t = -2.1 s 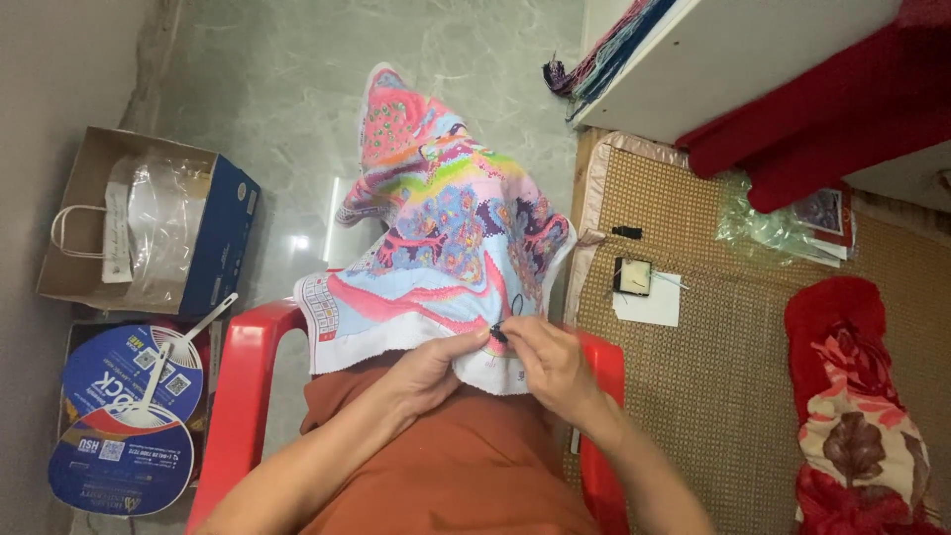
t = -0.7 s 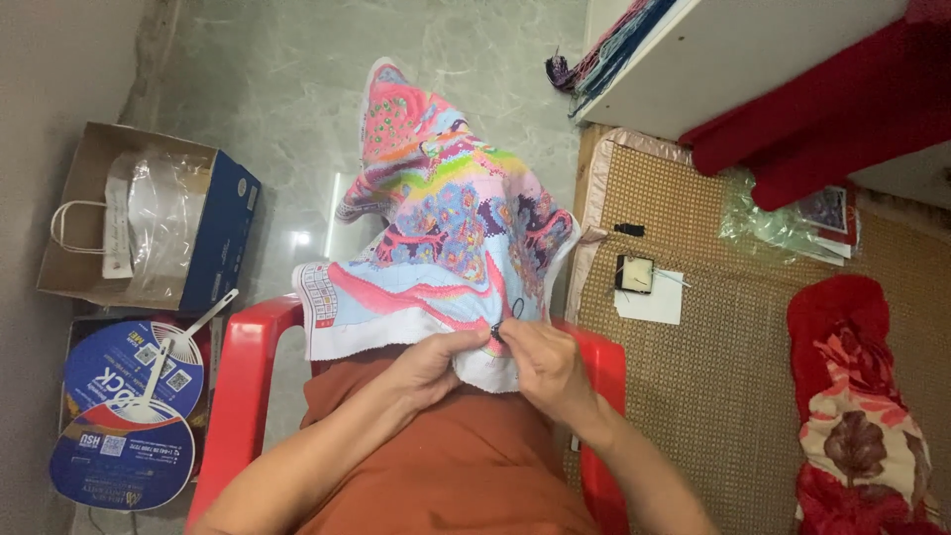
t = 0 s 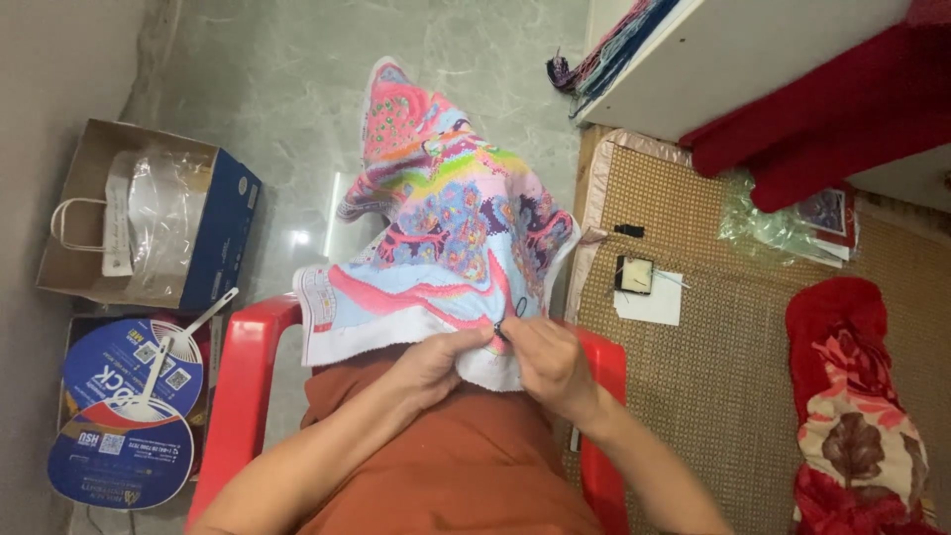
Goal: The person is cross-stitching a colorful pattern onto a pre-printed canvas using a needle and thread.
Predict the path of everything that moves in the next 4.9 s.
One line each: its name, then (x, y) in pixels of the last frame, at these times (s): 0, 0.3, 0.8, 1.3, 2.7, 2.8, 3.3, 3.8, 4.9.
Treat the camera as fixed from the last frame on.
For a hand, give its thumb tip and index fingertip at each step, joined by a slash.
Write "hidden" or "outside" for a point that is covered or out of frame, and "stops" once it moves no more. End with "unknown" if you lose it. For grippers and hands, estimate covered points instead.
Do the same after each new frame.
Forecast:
needle with black thread: (502, 324) (506, 326) (506, 325) (511, 324) (531, 399) (532, 404) (504, 341) stops
left hand: (494, 337)/(500, 322) (502, 335)/(505, 316) (503, 337)/(509, 322) (512, 340)/(519, 337) (500, 339)/(520, 342) (499, 339)/(520, 342) (496, 339)/(508, 345) (495, 338)/(506, 346) (499, 337)/(504, 322)

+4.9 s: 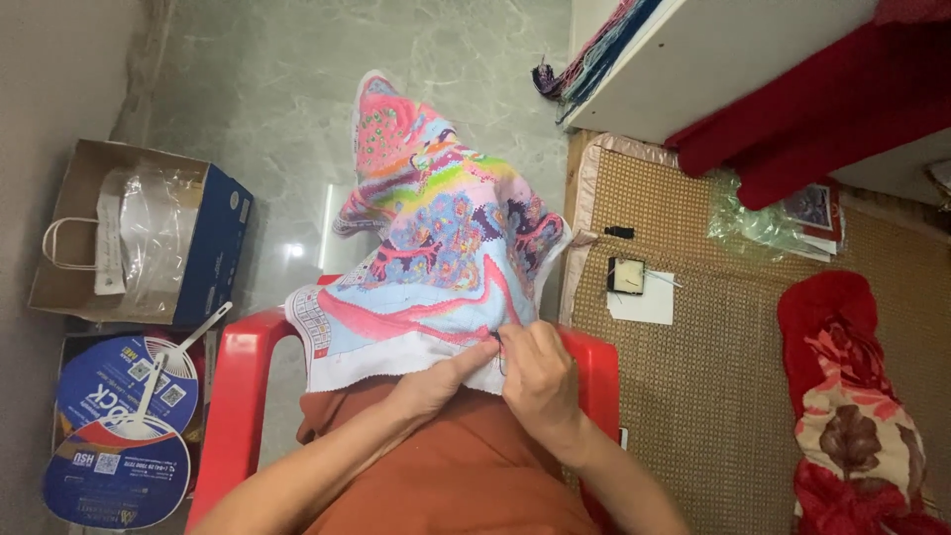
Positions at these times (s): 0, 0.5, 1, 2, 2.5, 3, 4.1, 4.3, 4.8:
left hand: (492, 344)/(497, 329) (496, 342)/(495, 321) (495, 343)/(492, 321) (508, 352)/(504, 325) (509, 359)/(504, 345) (510, 362)/(505, 341) (498, 352)/(505, 334) (497, 352)/(507, 335) (489, 340)/(499, 343)
right hand: (515, 332)/(506, 330) (505, 335)/(498, 336) (504, 334)/(498, 337) (510, 335)/(506, 335) (499, 338)/(495, 331) (516, 299)/(508, 308) (512, 341)/(500, 337) stops

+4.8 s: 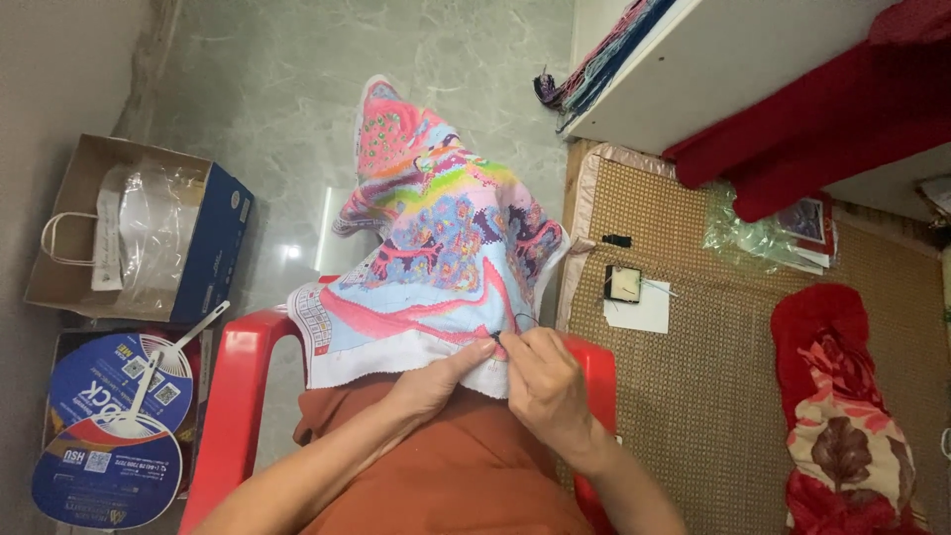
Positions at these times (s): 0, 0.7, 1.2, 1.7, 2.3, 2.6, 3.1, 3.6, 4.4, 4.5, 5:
needle with black thread: (504, 330) (505, 332) (499, 335) (498, 336) (509, 334) (509, 333) (503, 352) (518, 376) (504, 351) stops
left hand: (491, 341)/(500, 344) (487, 335)/(498, 337) (499, 340)/(495, 320) (492, 345)/(498, 325) (507, 351)/(513, 343) (513, 357)/(513, 340) (499, 354)/(509, 356) (499, 352)/(518, 342) (499, 351)/(508, 356) stops
right hand: (518, 344)/(501, 335) (515, 339)/(504, 334) (510, 339)/(497, 340) (508, 339)/(497, 340) (512, 335)/(507, 335) (508, 336)/(499, 334) (507, 405)/(502, 397) (552, 426)/(549, 433) (523, 342)/(512, 341) stops

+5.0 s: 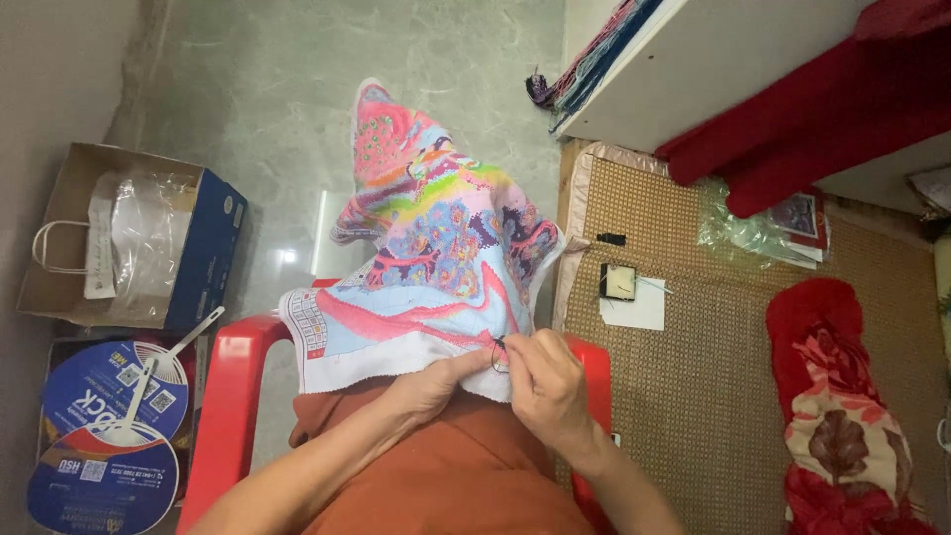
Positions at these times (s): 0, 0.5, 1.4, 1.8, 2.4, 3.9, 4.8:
needle with black thread: (499, 349) (499, 343) (492, 350) (491, 350) hidden (500, 325) (496, 331)
left hand: (495, 350)/(503, 354) (459, 339)/(495, 333) (502, 338)/(498, 314) (496, 339)/(497, 319) (473, 347)/(493, 336) (487, 342)/(504, 350) (489, 346)/(493, 326)

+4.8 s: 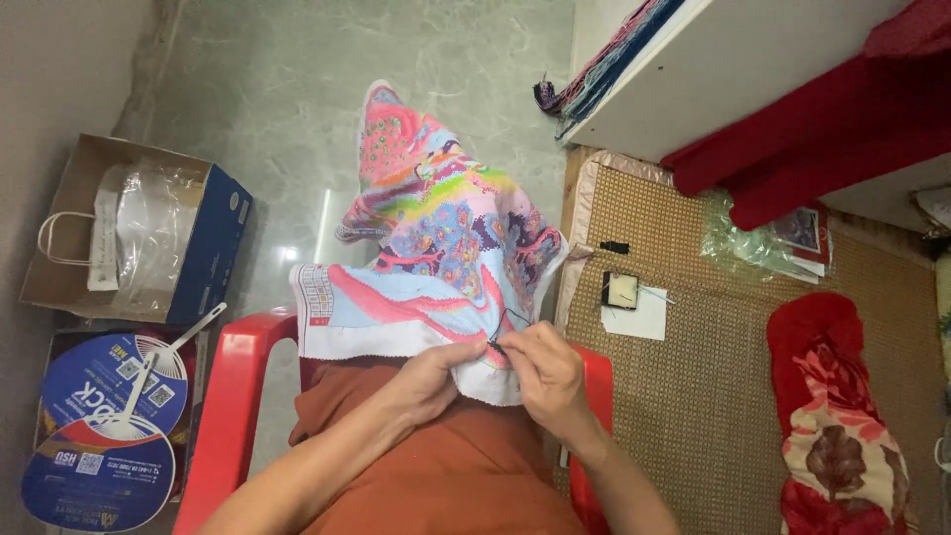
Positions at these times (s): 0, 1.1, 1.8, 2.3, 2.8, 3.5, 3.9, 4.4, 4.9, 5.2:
needle with black thread: (501, 334) (509, 365) (508, 351) (504, 349) (502, 347) (501, 345) (498, 347) (498, 348) (505, 341) hidden
left hand: (493, 350)/(496, 329) (498, 350)/(515, 353) (495, 351)/(512, 350) (495, 350)/(510, 351) (497, 349)/(511, 351) (493, 346)/(501, 344) (487, 332)/(503, 343) (488, 333)/(503, 344) (504, 347)/(505, 324) (493, 351)/(489, 331)
right hand: (510, 345)/(498, 344) (532, 388)/(526, 378) (527, 358)/(514, 353) (518, 343)/(507, 334) (518, 342)/(505, 336) (519, 343)/(506, 335) (513, 344)/(504, 338) (512, 342)/(501, 336) (510, 342)/(502, 335) (493, 339)/(485, 332)

